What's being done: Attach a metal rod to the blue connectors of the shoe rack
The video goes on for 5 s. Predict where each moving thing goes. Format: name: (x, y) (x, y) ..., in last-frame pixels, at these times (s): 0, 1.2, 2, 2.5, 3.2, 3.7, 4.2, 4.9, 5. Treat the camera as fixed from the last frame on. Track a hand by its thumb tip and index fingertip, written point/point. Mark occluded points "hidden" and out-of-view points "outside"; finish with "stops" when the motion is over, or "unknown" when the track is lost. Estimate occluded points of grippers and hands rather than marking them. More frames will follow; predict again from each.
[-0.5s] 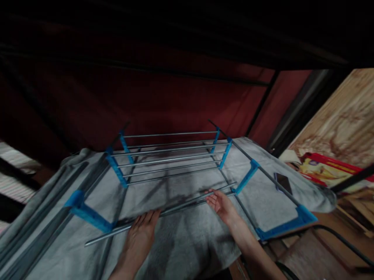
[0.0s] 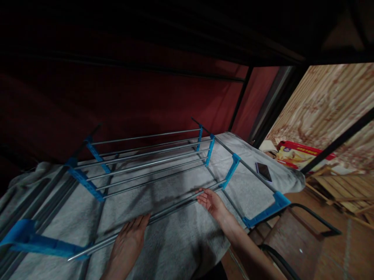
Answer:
silver metal rod: (168, 209) (167, 210) (165, 216) (165, 216) (164, 213) (163, 214) (166, 213) stops
left hand: (135, 228)/(149, 216) (141, 226)/(153, 213) (149, 227)/(159, 214) unknown

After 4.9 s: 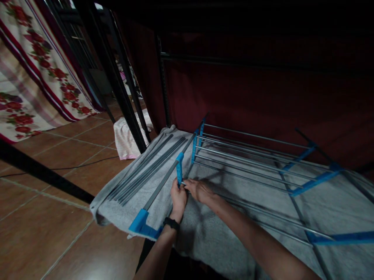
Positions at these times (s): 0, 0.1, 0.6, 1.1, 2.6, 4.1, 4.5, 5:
left hand: (182, 185)/(182, 178) (183, 185)/(183, 179) (182, 185)/(183, 180) (183, 183)/(184, 178) (183, 185)/(184, 182) (186, 194)/(177, 181) (226, 216)/(231, 209) (232, 209)/(241, 207)
right hand: (186, 187)/(182, 185) (186, 187)/(183, 186) (185, 187)/(182, 184) (186, 186)/(182, 182) (184, 187)/(183, 185) (219, 207)/(213, 198) (315, 263)/(313, 248) (321, 257)/(317, 241)

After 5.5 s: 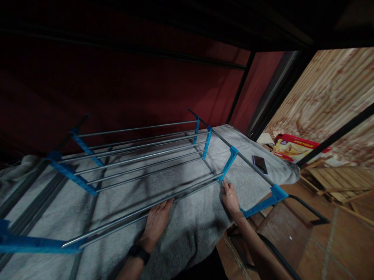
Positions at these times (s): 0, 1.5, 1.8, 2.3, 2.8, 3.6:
left hand: (165, 210)/(173, 199) (171, 207)/(175, 200) (174, 206)/(175, 201) (175, 206)/(174, 207) (175, 202)/(175, 208) unknown

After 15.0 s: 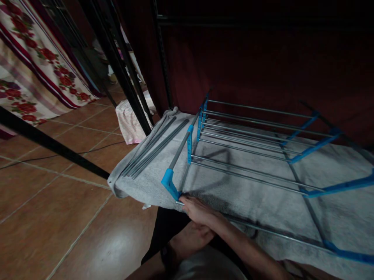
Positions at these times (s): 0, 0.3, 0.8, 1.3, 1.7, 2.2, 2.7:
left hand: (211, 234)/(220, 230) (168, 211)/(169, 205) (176, 198)/(179, 195) stops

